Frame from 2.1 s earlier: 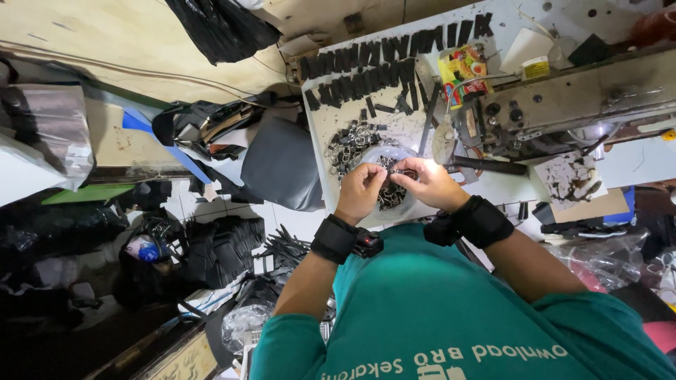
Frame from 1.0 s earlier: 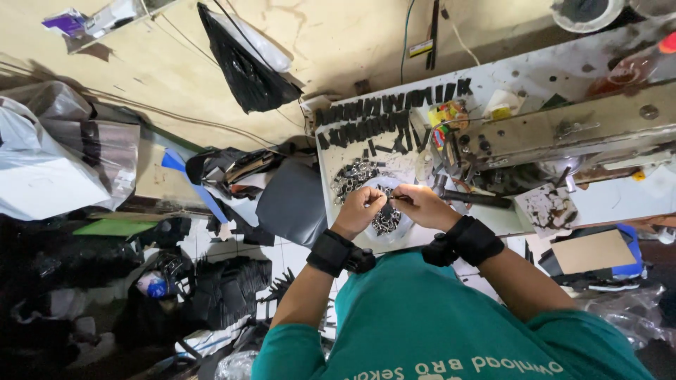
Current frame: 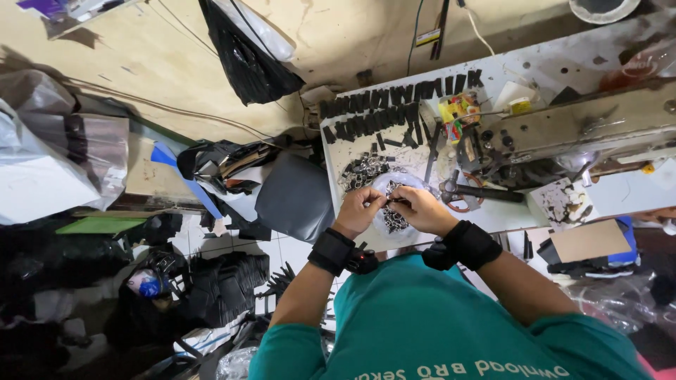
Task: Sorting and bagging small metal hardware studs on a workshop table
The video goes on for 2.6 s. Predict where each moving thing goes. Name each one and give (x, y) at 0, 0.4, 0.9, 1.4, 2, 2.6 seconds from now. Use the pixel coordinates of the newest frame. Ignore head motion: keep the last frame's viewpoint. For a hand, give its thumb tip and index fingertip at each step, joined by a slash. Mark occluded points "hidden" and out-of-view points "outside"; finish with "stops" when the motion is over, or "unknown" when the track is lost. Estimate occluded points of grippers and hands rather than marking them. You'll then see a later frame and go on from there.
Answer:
small black strap loop with metal ring: (389, 197) (386, 184) (379, 157) hidden hidden hidden
short flat black strip: (380, 141) (380, 141) (380, 141) hidden hidden (407, 170)
left hand: (384, 196)/(384, 198) (384, 182)/(386, 184) (378, 158)/(376, 157) (389, 137)/(384, 126) (383, 138)/(380, 126) (395, 161)/(393, 157)
right hand: (390, 206)/(391, 200) (391, 193)/(388, 184) (415, 187)/(415, 184) (428, 181)/(427, 177) (435, 187)/(431, 183) (410, 179)/(410, 165)

